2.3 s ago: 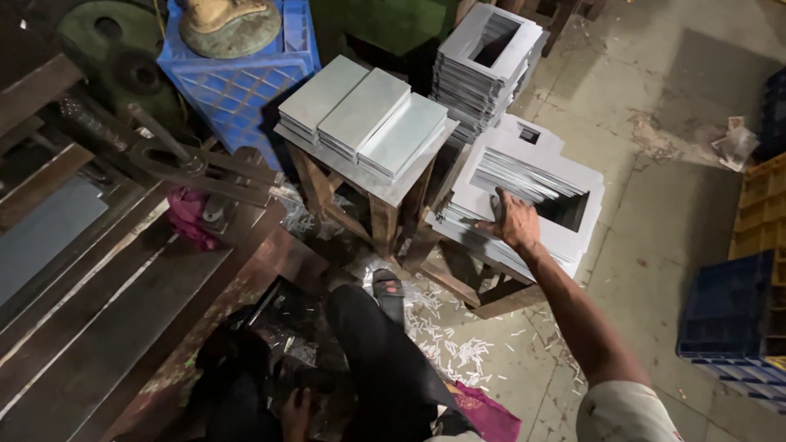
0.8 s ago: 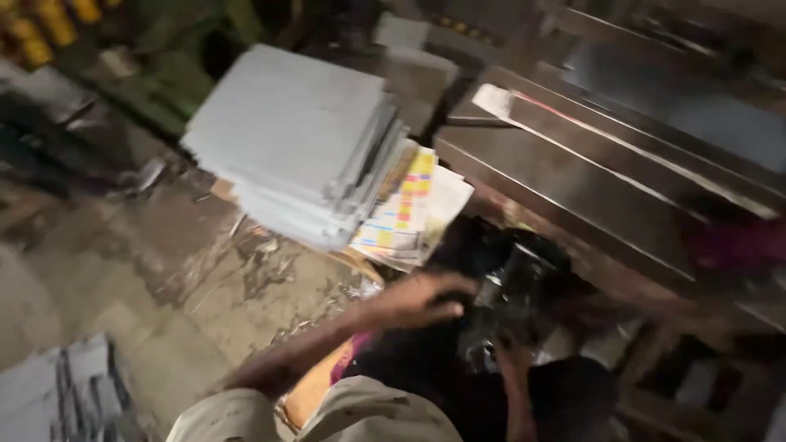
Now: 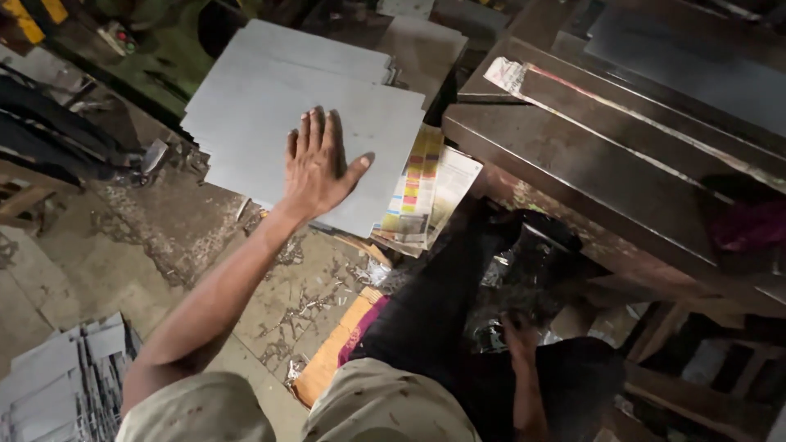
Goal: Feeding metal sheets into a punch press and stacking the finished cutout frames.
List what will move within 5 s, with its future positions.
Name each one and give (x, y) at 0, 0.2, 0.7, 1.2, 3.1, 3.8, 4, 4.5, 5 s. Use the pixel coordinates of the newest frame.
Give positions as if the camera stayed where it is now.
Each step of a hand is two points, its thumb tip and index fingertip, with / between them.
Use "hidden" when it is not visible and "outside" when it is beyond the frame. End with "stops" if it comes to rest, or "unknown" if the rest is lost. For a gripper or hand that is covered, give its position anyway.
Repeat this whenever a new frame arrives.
grey metal sheet: (694, 61) (694, 61) (694, 61) (694, 61) (641, 410) outside outside outside outside
grey metal sheet: (313, 145) (323, 153) (272, 60) (480, 265) (683, 81) (733, 71) stops
left hand: (365, 156)/(320, 109) (344, 247)/(336, 151) (253, 166)/(233, 178) (443, 267)/(444, 254) (692, 82)/(671, 102) (525, 299)/(529, 283) (517, 310)/(522, 302) (509, 306)/(511, 306) (507, 317)/(513, 311)
right hand: (504, 314)/(510, 309) (506, 321)/(513, 316) (528, 315)/(528, 310) (703, 158)/(663, 174) outside outside outside outside outside

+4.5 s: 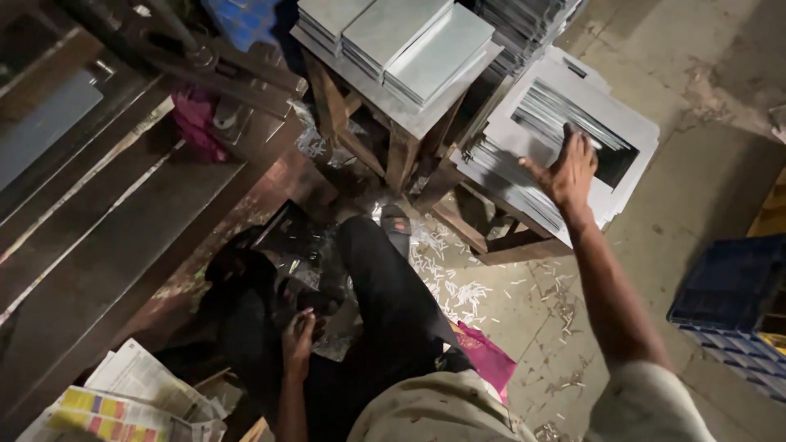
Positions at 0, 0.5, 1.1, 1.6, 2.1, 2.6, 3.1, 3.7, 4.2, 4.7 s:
grey metal sheet: (572, 133) (424, 214) (424, 214) (424, 214) (424, 214) (424, 214) (424, 214) (424, 214) (424, 214) hidden
grey metal sheet: (43, 129) (43, 129) (43, 129) (35, 143) (101, 191) (338, 252) (348, 280) (343, 292) (499, 189) (560, 136)
grey metal sheet: outside outside outside outside outside (64, 367) (8, 176) outside stops
left hand: (312, 316)/(314, 310) (314, 332)/(310, 321) outside outside outside outside outside outside/(34, 174) (273, 322)/(281, 317) (297, 331)/(297, 322)
right hand: (519, 164)/(562, 130) (435, 211)/(447, 183) (145, 249)/(157, 238) (11, 129)/(35, 190) (164, 245)/(165, 217) (378, 265)/(382, 261) (402, 308)/(401, 290) (386, 301)/(388, 293) (528, 243)/(503, 243) (480, 205)/(464, 224)

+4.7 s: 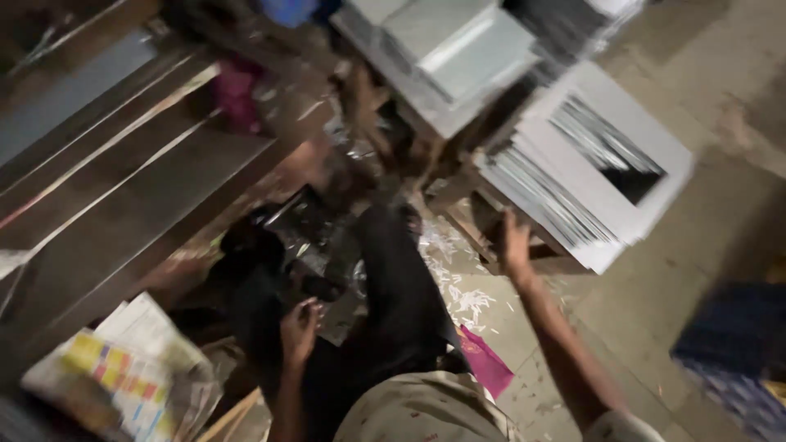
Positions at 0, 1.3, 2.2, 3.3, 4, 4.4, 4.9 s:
grey metal sheet: (68, 98) (68, 98) (117, 142) (341, 278) (439, 225) (663, 115) (599, 140)
grey metal sheet: hidden outside outside (86, 96) (86, 70) stops
left hand: (315, 308)/(316, 300) outside outside (34, 119)/(60, 137) (231, 261)/(240, 255) (279, 292)/(279, 286) (290, 299)/(292, 292)
right hand: (511, 208)/(492, 225) (245, 271)/(255, 265) (165, 190)/(165, 180) (384, 299)/(387, 290) (479, 269)/(468, 265) (658, 188)/(623, 183) (547, 153)/(566, 147)

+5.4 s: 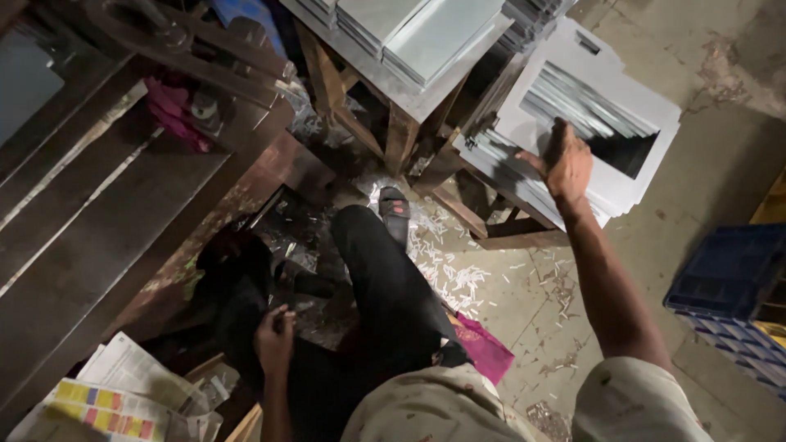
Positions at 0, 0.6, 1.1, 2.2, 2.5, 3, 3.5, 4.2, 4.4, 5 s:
grey metal sheet: (587, 120) hidden hidden hidden hidden (497, 168) (497, 168) (497, 168) (497, 168) hidden
grey metal sheet: (25, 80) (25, 80) (25, 80) (61, 115) (198, 173) (339, 250) (351, 272) (545, 152) (709, 80) hidden
grey metal sheet: outside outside outside outside outside (28, 199) outside outside stops
left hand: (289, 314)/(286, 307) outside outside outside outside outside/(62, 294) outside (241, 289)/(248, 277) (286, 303)/(288, 297) outside
right hand: (513, 161)/(556, 125) (281, 297)/(289, 287) (268, 326)/(266, 306) (8, 155)/(32, 199) (254, 240)/(242, 226) (385, 294)/(385, 279) (388, 291)/(391, 285) (566, 227)/(560, 216) (696, 164)/(658, 158) (345, 276)/(343, 290)

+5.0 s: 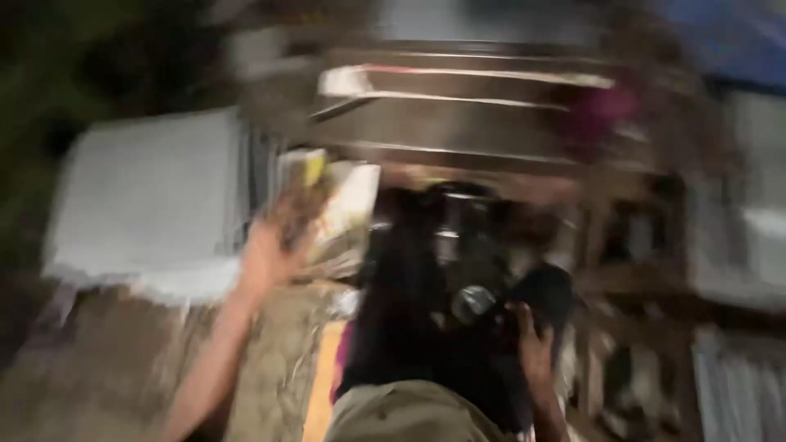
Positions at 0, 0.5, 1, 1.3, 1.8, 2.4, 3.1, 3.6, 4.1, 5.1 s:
grey metal sheet: (485, 22) (485, 22) (485, 22) (516, 24) (496, 109) (519, 289) (530, 319) outside outside outside
grey metal sheet: (147, 190) (151, 193) (181, 211) (151, 178) (293, 196) (476, 43) (504, 10) stops
left hand: (314, 230)/(310, 208) (209, 170)/(151, 149) (253, 293)/(205, 222) (137, 292)/(116, 269) (183, 272)/(205, 255) (438, 67)/(437, 78) (496, 66)/(488, 65) (451, 262)/(455, 261) (455, 279)/(457, 276) (454, 278)/(455, 274)
right hand: (526, 310)/(506, 313) (469, 287)/(464, 290) (503, 127)/(487, 142) (530, 21)/(487, 62) (488, 189)/(499, 164) (546, 343)/(545, 337) (570, 380)/(558, 367) outside outside outside

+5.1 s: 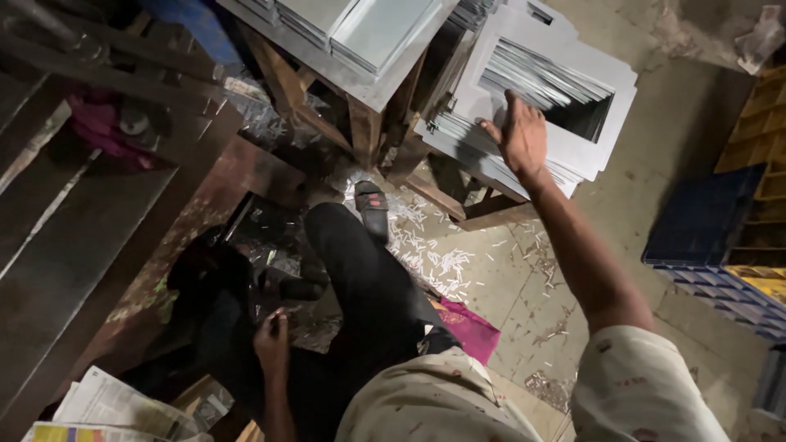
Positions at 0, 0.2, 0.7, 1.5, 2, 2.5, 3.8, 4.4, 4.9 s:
grey metal sheet: outside outside outside outside outside (245, 229) (385, 223) (552, 80) (542, 87)
left hand: (282, 316)/(281, 310) (286, 321)/(282, 315) outside outside outside outside (80, 265)/(95, 250) (270, 313)/(271, 304) (278, 316)/(277, 308)
right hand: (479, 126)/(510, 91) (486, 121)/(507, 97) (282, 275)/(277, 252) (86, 268)/(104, 266) outside (283, 277)/(277, 265) (435, 258)/(421, 263) (530, 129)/(507, 147) (474, 134)/(522, 86)

